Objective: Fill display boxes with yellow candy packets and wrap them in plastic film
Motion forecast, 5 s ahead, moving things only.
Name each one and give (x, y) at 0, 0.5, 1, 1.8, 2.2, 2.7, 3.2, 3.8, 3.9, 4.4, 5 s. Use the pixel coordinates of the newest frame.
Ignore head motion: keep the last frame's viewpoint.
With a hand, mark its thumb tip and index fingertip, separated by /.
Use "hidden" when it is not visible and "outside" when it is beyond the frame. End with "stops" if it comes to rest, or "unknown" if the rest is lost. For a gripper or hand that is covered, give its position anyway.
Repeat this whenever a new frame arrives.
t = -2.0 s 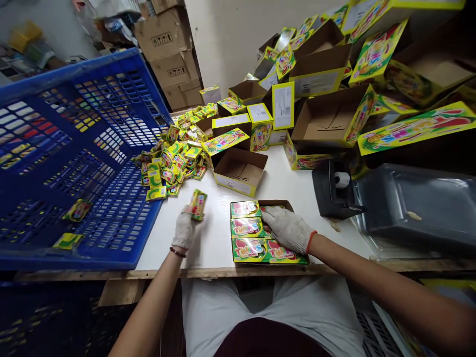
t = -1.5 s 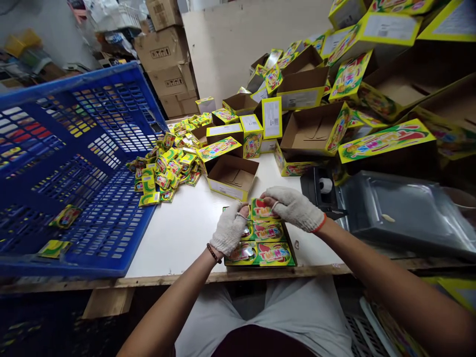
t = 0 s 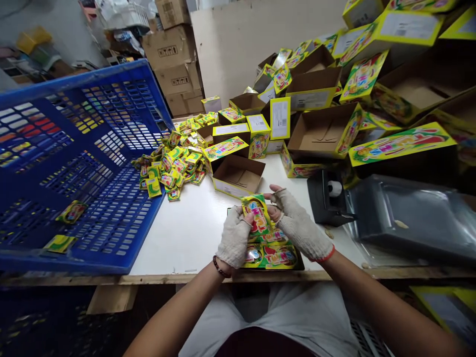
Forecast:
yellow candy packet: (257, 213) (276, 242) (274, 253) (282, 256) stops
yellow candy packet: hidden hidden hidden (170, 188) (170, 191) (263, 204) (271, 211) (268, 215) stops
left hand: (255, 214)/(253, 213) (217, 197)/(213, 189) (191, 200)/(183, 193) (177, 188)/(170, 187) (178, 189)/(172, 187) (250, 214)/(264, 198) (261, 209)/(264, 198) (249, 214)/(251, 219) (253, 216)/(253, 213) (246, 216)/(248, 212) (269, 230)/(264, 210)
right hand: (267, 205)/(267, 187) (284, 232)/(278, 231) (277, 243)/(276, 246) (278, 222)/(271, 226) (273, 228)/(265, 229) (263, 199)/(256, 189) (277, 202)/(272, 205) (277, 207)/(271, 209) (272, 207)/(268, 210) (266, 206)/(265, 210) (282, 203)/(276, 191)

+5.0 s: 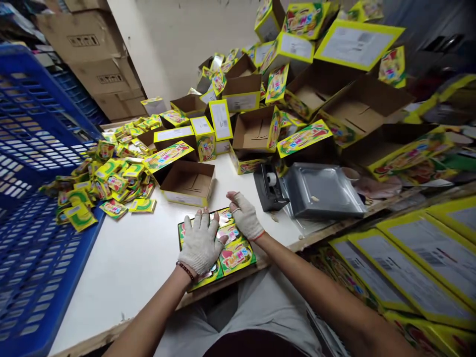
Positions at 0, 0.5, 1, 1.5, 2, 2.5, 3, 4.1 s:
left hand: (223, 235)/(216, 216) (224, 247)/(223, 225) (221, 241)/(219, 226) outside/(261, 337) outside unknown
right hand: (230, 205)/(224, 195) (314, 198)/(314, 201) (280, 225)/(278, 227) outside outside outside outside outside

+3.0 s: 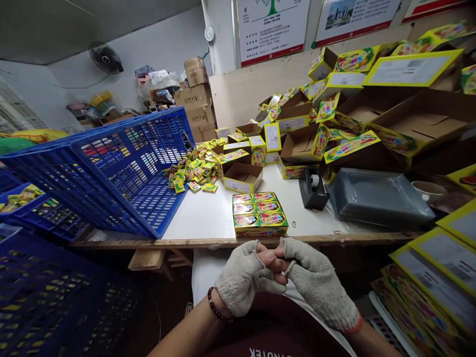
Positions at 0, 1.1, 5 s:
left hand: (276, 251)/(266, 258) (302, 280)/(304, 281) (211, 221)/(208, 222)
right hand: (270, 257)/(268, 262) (278, 238)/(264, 244) (354, 178)/(358, 183)

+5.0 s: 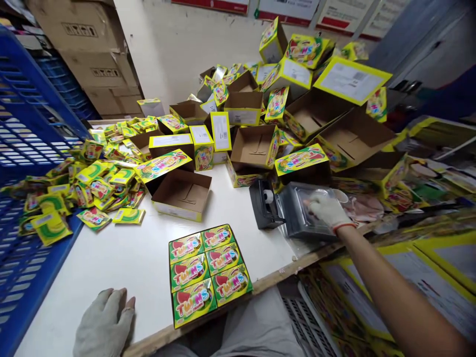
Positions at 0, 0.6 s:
right hand: (304, 201)/(308, 207) (302, 213)/(305, 219)

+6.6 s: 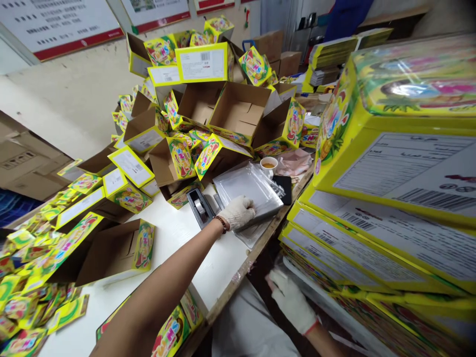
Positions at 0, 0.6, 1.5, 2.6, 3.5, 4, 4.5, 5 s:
clear plastic cover: (248, 192) (244, 193) (114, 301) (144, 330) stops
left hand: (250, 212)/(254, 215) (241, 201)/(244, 204) (45, 332)/(48, 313) (164, 293)/(166, 270) (179, 299)/(170, 272) stops
right hand: (266, 267)/(259, 267) (252, 228)/(247, 212) (122, 275)/(136, 240) (168, 304)/(169, 294) (182, 321)/(191, 308) (202, 224)/(206, 227) (204, 242)/(216, 240) (206, 242)/(214, 240)

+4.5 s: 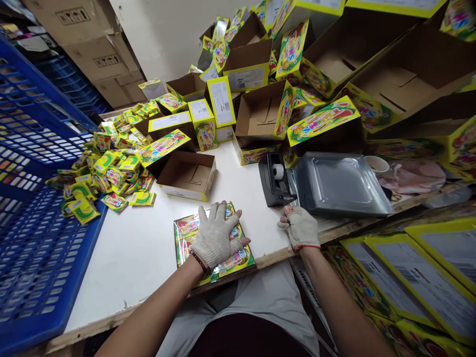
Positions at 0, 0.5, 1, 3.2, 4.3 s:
display box of candy packets: (213, 243) (213, 243) (213, 243) (221, 228) (221, 229)
clear plastic cover: (213, 241) (213, 241) (213, 241) (219, 227) (218, 229)
strip of clear tape: (287, 202) (284, 201) (261, 216) hidden hidden
left hand: (248, 239)/(240, 212) (249, 240)/(239, 213) (249, 240)/(236, 208) (210, 271)/(222, 257) (218, 266)/(218, 260)
right hand: (279, 204)/(285, 209) (278, 205)/(284, 208) (257, 222)/(267, 226) (277, 207)/(282, 213) (215, 275)/(225, 284)

